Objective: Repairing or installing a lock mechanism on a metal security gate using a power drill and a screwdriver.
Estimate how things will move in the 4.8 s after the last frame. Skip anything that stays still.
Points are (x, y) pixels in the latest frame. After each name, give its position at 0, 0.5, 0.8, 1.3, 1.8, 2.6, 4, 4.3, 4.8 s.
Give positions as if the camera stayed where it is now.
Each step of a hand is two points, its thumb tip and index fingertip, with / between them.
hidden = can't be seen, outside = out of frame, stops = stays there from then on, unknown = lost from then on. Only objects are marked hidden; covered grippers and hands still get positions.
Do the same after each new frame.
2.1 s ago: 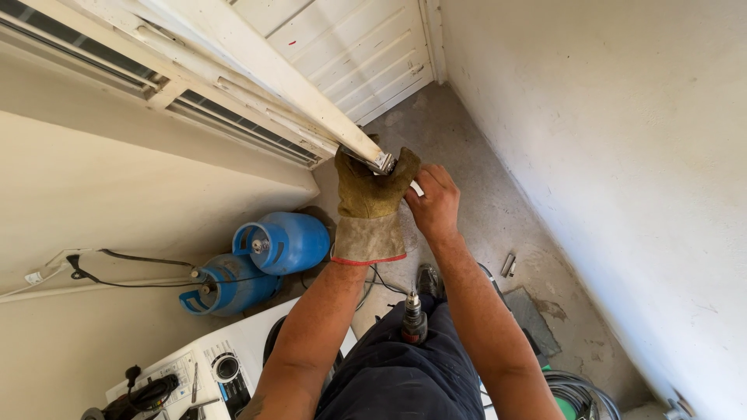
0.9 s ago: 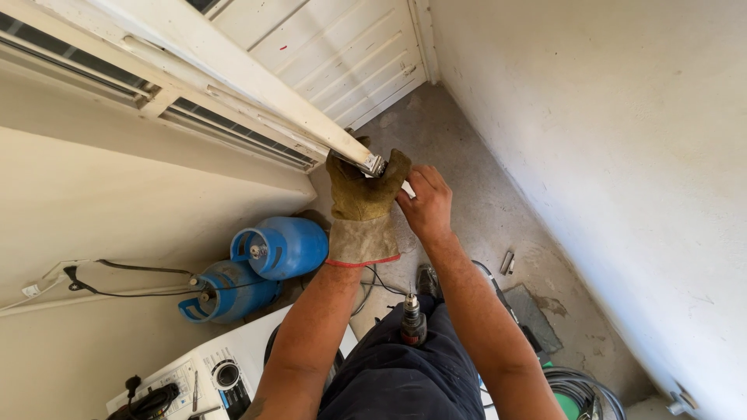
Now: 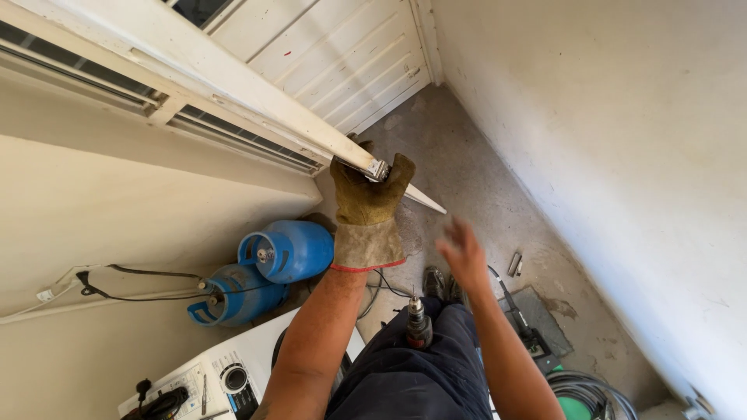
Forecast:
black and red power drill: (419, 328) (423, 330) (457, 347) (478, 394) (559, 381) (530, 372) outside outside outside
white metal security gate: (263, 103) (273, 107) (262, 96) (237, 97) (245, 97) (254, 126) (232, 125) (259, 115) (265, 113)
metal gate lock: (376, 171) (378, 177) (373, 177) (368, 178) (372, 182) (363, 202) (357, 200) (367, 189) (371, 182)
left hand: (401, 158)/(374, 149) (397, 162)/(390, 161) (396, 167)/(364, 158) (397, 173)/(379, 169) (398, 177)/(366, 161) (390, 193)/(358, 178) (387, 198)/(372, 181) (405, 184)/(371, 168) (399, 173)/(364, 156)
right hand: (428, 252)/(448, 229) (421, 350)/(421, 320) (485, 351)/(447, 326) outside/(502, 360) outside/(534, 415) outside/(521, 398) outside/(465, 396) outside/(499, 323) outside/(441, 341)

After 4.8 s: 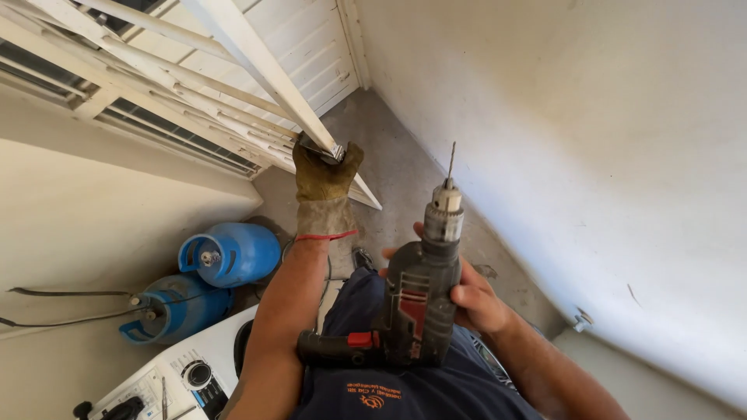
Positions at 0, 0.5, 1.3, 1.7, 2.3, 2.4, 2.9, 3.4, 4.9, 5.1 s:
black and red power drill: (420, 297) (415, 296) (434, 279) (456, 295) (464, 291) (463, 291) (448, 293) (425, 286) (329, 309) (299, 324)
white metal security gate: (228, 93) (225, 91) (224, 98) (229, 95) (230, 91) (227, 87) (226, 95) (227, 91) (239, 113) (239, 113)
left hand: (352, 142)/(320, 130) (351, 146)/(322, 138) (352, 145)/(336, 140) (355, 143)/(319, 131) (354, 143)/(333, 144) (351, 144)/(331, 145) (352, 145)/(333, 144) (355, 142)/(330, 134) (311, 281)/(322, 253) (191, 284)/(292, 267)
right hand: (459, 293)/(415, 222) (445, 301)/(419, 260) (472, 267)/(419, 228) (501, 278)/(431, 227) (494, 306)/(450, 232) (490, 302)/(459, 235) (476, 293)/(453, 267) (458, 288)/(422, 238) (337, 312)/(346, 270) (367, 370)/(335, 262)

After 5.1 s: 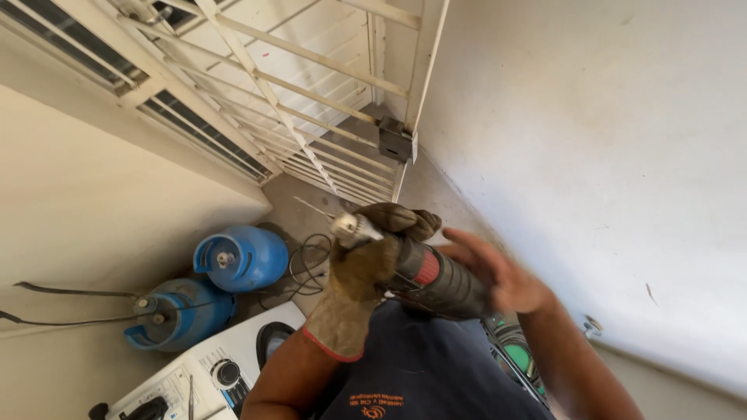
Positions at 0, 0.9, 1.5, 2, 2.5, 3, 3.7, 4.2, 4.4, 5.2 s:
black and red power drill: (426, 275) (424, 290) (440, 293) (479, 258) (400, 315) (370, 306) (358, 288) (358, 292) (357, 292) (355, 307)
white metal security gate: (313, 105) (313, 105) (313, 105) (313, 105) (313, 105) (313, 105) (311, 79) (309, 82) (309, 81) (300, 89)
left hand: (335, 230)/(419, 222) (401, 246)/(425, 242) (413, 252)/(435, 228) (467, 217)/(482, 181) (502, 182)/(490, 187) (434, 157)/(402, 139) (421, 135)/(363, 115) (418, 139)/(362, 120) (419, 143)/(363, 124) (414, 154)/(360, 135)
right hand: (502, 312)/(437, 228) (422, 311)/(426, 270) (501, 311)/(446, 269) (485, 283)/(471, 224) (426, 342)/(371, 290) (434, 175)/(440, 158) (410, 150)/(411, 152) (410, 153)/(414, 156) stops

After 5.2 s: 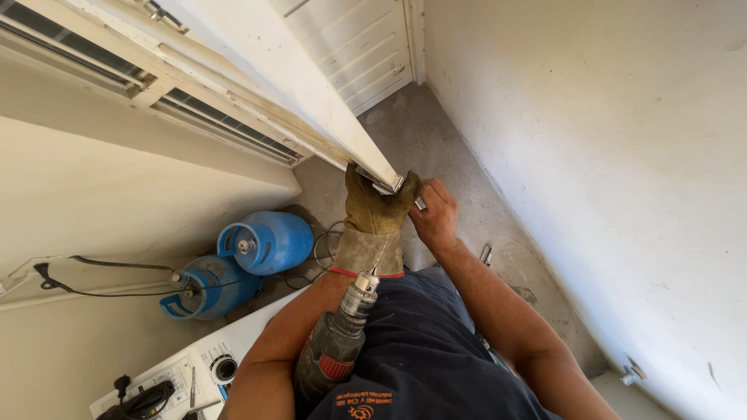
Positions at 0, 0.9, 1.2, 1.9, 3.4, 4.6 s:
black and red power drill: (331, 350) (346, 355) (349, 352) (356, 358) (530, 322) outside
white metal security gate: (294, 103) (297, 108) (303, 100) (290, 97) (280, 109) (252, 224)
metal gate lock: (386, 184) (390, 187) (389, 181) (393, 185) (382, 203) (300, 299)
left hand: (422, 182)/(362, 154) (422, 200)/(370, 169) (416, 190)/(364, 166) (418, 177)/(362, 159) (407, 196)/(375, 183) (324, 299)/(301, 265)
right hand: (405, 190)/(415, 197) (418, 201)/(427, 181) (393, 189)/(407, 175) (393, 374)/(347, 323) outside/(562, 309) outside

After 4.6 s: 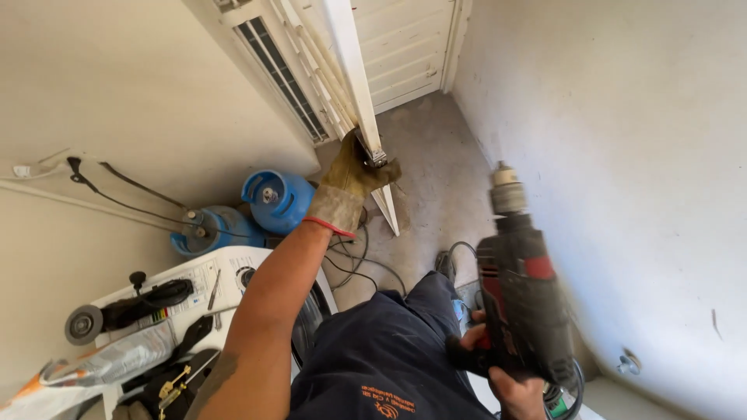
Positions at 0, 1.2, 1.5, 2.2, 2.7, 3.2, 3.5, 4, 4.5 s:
black and red power drill: (522, 292) (428, 268) (418, 276) (425, 267) (425, 274) (422, 273) (427, 275) (421, 266) (419, 266)
white metal security gate: (344, 79) (338, 97) (337, 96) (334, 97) stops
metal gate lock: (373, 155) (362, 157) stops
left hand: (395, 159)/(376, 130) (385, 167)/(361, 135) (374, 156)/(371, 138) (384, 169)/(361, 135) stops
right hand: (485, 362)/(472, 328) (426, 333)/(442, 274) (428, 340)/(445, 280) (424, 333)/(437, 281) (426, 339)/(441, 282) (426, 338)/(438, 277) (428, 339)/(440, 290) (424, 326)/(439, 271) (420, 326)/(436, 271)

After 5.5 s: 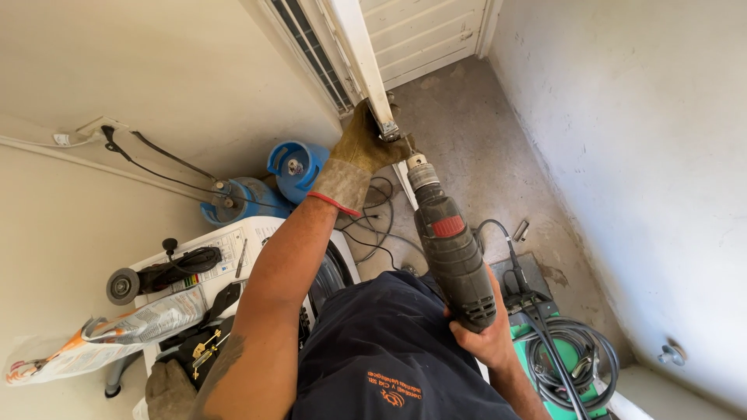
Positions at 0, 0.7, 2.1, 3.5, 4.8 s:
left hand: (411, 141)/(390, 100) (410, 141)/(391, 100) (413, 142)/(392, 99) (398, 124)/(392, 99) (401, 126)/(383, 109)
right hand: (450, 322)/(473, 257) (450, 319)/(472, 255) (442, 323)/(469, 255) (448, 316)/(460, 271) (440, 318)/(463, 254)

